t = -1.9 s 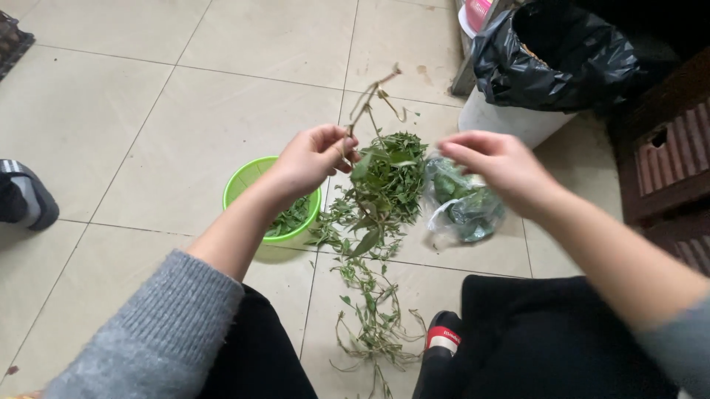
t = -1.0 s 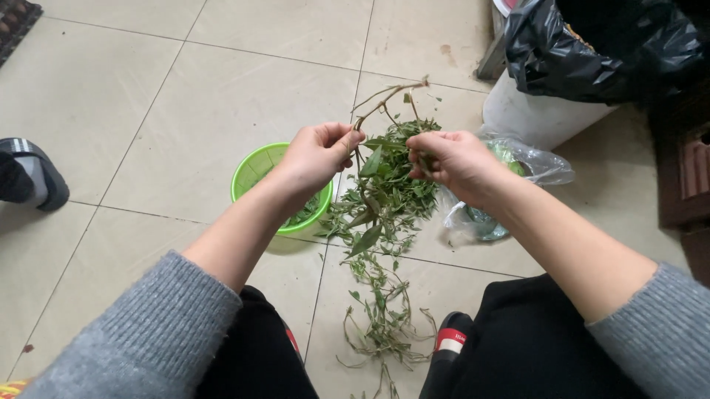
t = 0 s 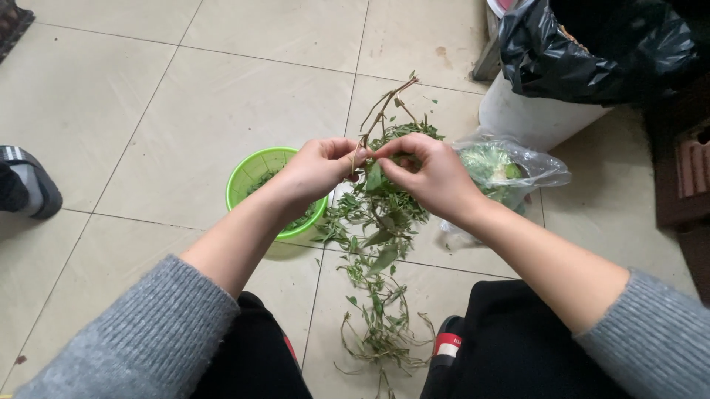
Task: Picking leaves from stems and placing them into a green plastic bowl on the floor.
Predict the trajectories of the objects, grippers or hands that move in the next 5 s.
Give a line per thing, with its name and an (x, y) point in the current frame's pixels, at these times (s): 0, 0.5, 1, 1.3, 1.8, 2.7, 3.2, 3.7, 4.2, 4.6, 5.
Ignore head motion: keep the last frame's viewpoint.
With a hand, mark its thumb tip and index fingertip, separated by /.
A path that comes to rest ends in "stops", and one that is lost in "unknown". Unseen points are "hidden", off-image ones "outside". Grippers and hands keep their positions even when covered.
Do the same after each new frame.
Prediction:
long branched herb stem: (367, 161) (371, 156) (361, 158) (357, 157) (260, 128) (282, 135) (289, 131) (290, 132) (273, 129) (261, 137) (273, 121)
left hand: (365, 152)/(371, 157) (371, 148)/(378, 155) (361, 143)/(367, 148) (358, 143)/(363, 148) (261, 125)/(264, 129) (275, 114)/(277, 120) (294, 135)/(288, 114) (295, 130)/(285, 111) (276, 135)/(271, 117) (262, 130)/(255, 116) (270, 112)/(261, 103)
right hand: (384, 167)/(378, 157) (383, 151)/(379, 152) (375, 174)/(369, 181) (374, 169)/(370, 168) (319, 144)/(320, 142) (301, 148)/(302, 146) (310, 129)/(307, 127) (297, 142)/(298, 143) (310, 130)/(310, 130) (299, 134)/(308, 139) (287, 146)/(290, 143)

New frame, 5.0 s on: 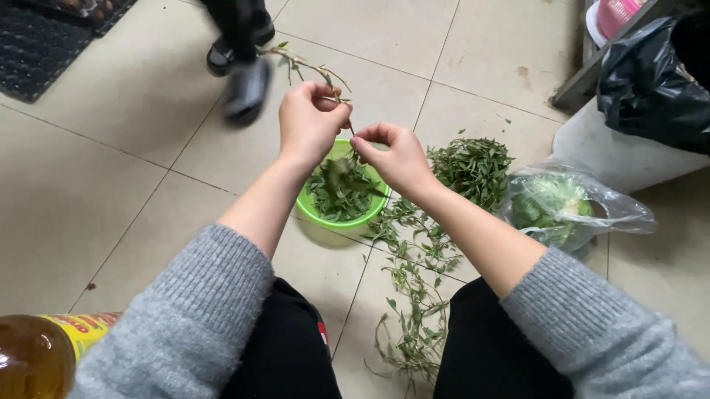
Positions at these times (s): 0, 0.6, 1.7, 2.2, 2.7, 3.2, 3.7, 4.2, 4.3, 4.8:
long branched herb stem: (344, 115) (361, 116) (350, 111) (312, 111) (336, 115) (359, 109) (357, 113) (334, 122) (322, 118) (294, 114)
left hand: (343, 107)/(335, 95) (362, 128)/(361, 127) (351, 125)/(351, 121) (311, 107)/(314, 106) (339, 114)/(340, 108) (367, 128)/(364, 105) (356, 130)/(357, 102) (332, 134)/(330, 109) (321, 134)/(321, 110) (298, 129)/(296, 111)
right hand: (353, 143)/(356, 140) (369, 144)/(370, 140) (367, 140)/(370, 144) (358, 136)/(360, 134) (365, 145)/(362, 134) (383, 136)/(380, 133) (372, 147)/(371, 140) (351, 145)/(349, 142) (354, 138)/(351, 134) (340, 149)/(341, 145)

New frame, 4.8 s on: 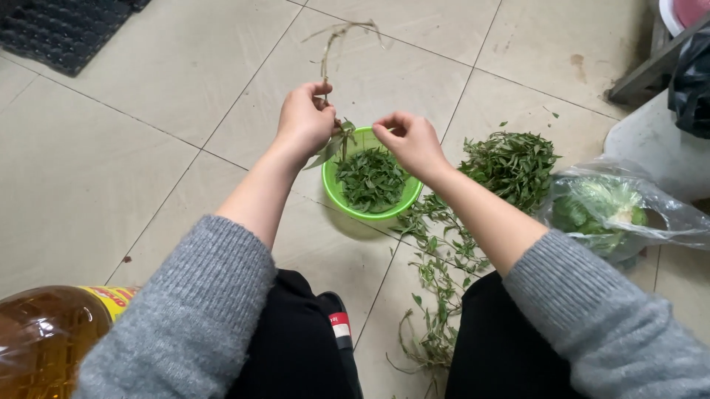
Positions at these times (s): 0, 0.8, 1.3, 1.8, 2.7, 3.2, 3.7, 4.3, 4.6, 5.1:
long branched herb stem: (326, 94) (346, 83) (319, 77) (346, 74) (379, 121) (387, 122) (379, 108) (384, 118) (381, 117) (376, 120)
left hand: (329, 110)/(328, 91) (355, 93)/(347, 80) (322, 92)/(322, 70) (335, 100)/(347, 78) (368, 104)/(359, 76) (376, 117)/(378, 122) (363, 104)/(363, 107) (366, 116)/(370, 124) (361, 114)/(365, 126) (358, 118)/(363, 125)
right hand: (372, 132)/(373, 128) (377, 119)/(373, 119) (381, 126)/(382, 126) (361, 137)/(362, 127) (390, 125)/(388, 119) (399, 124)/(396, 125) (399, 111)/(393, 107) (395, 118)/(389, 116) (413, 109)/(410, 116) (379, 123)/(391, 130)

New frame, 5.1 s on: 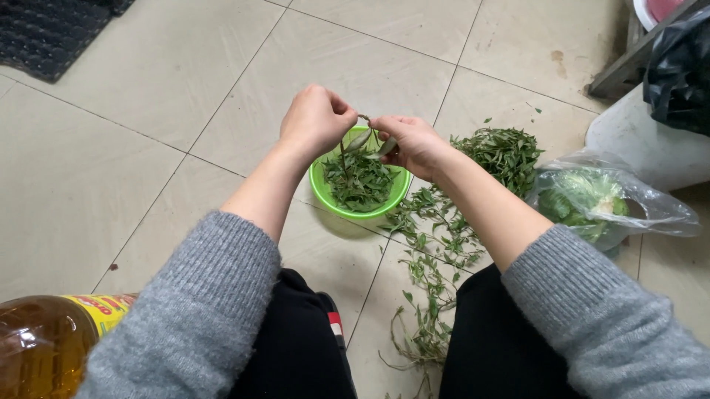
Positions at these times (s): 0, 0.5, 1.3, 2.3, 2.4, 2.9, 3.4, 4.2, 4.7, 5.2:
long branched herb stem: (363, 119) (357, 129) (342, 266) stops
thin herb sprig: hidden hidden hidden hidden hidden (455, 251) (472, 216) (475, 151) (467, 153) (457, 156)
left hand: (345, 117)/(350, 124) (337, 124)/(342, 132) (306, 162)/(309, 161) (348, 178)/(327, 177) (353, 180)/(329, 178) (358, 189)/(341, 186) (426, 188)/(420, 188) (462, 167)/(465, 165) (457, 165)/(459, 159) (452, 160)/(453, 160)
right hand: (366, 122)/(378, 128) (366, 128)/(368, 134) (418, 150)/(417, 153) (443, 257)/(442, 260) (449, 264)/(448, 267) (469, 266)/(471, 264) (489, 196)/(485, 193) (483, 151)/(482, 152) (468, 156)/(466, 158) (478, 158)/(471, 154)

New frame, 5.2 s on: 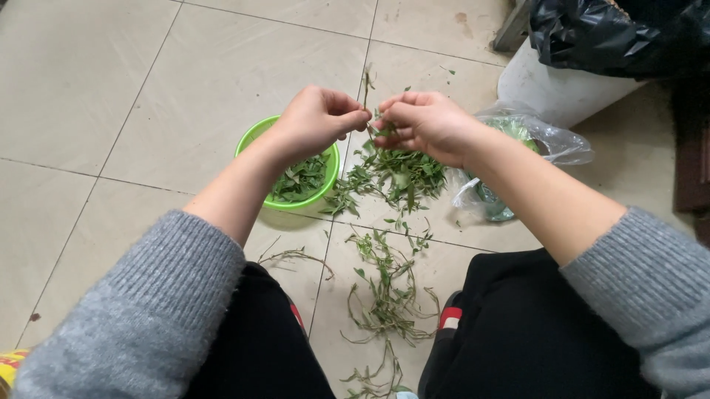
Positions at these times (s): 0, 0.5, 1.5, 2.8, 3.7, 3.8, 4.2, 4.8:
thin herb sprig: (368, 116) (367, 120) (339, 114) (270, 97) (313, 79) (312, 79) (319, 94) (296, 79)
left hand: (363, 121)/(366, 122) (361, 122)/(363, 121) (338, 101)/(333, 112) (256, 84)/(259, 95) (307, 94)/(304, 95) (309, 98)/(305, 98) (311, 101)/(309, 103) (290, 95)/(297, 102)
right hand: (387, 115)/(381, 113) (367, 129)/(369, 136) (343, 129)/(344, 134) (270, 122)/(276, 134) (320, 101)/(321, 108) (321, 90)/(322, 104) (318, 105)/(318, 112) (314, 123)/(309, 124)

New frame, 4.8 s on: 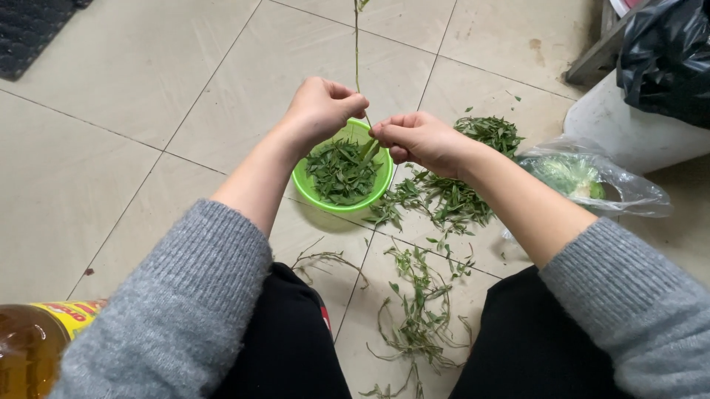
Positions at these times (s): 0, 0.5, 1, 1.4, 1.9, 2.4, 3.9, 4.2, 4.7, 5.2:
thin herb sprig: (358, 86) (356, 87) (349, 83) (326, 227) (364, 254) stops
leafy herb sprig: hidden hidden hidden hidden hidden (425, 209) (460, 157) (468, 157) (453, 153) (441, 150)
left hand: (358, 106)/(363, 112) (357, 103)/(359, 109) (350, 101)/(352, 108) (329, 209)/(326, 207) (334, 217)/(321, 207) (339, 196)/(323, 188) (451, 169)/(445, 169) (462, 161)/(464, 161) (454, 155)/(453, 150) (449, 153)/(440, 146)
right hand: (379, 136)/(372, 137) (377, 133)/(376, 134) (382, 121)/(384, 128) (373, 127)/(370, 114) (425, 186)/(426, 188) (428, 210)/(428, 208) (458, 190)/(451, 191) (474, 190)/(468, 191) (466, 189)/(461, 189) (435, 190)/(431, 189)

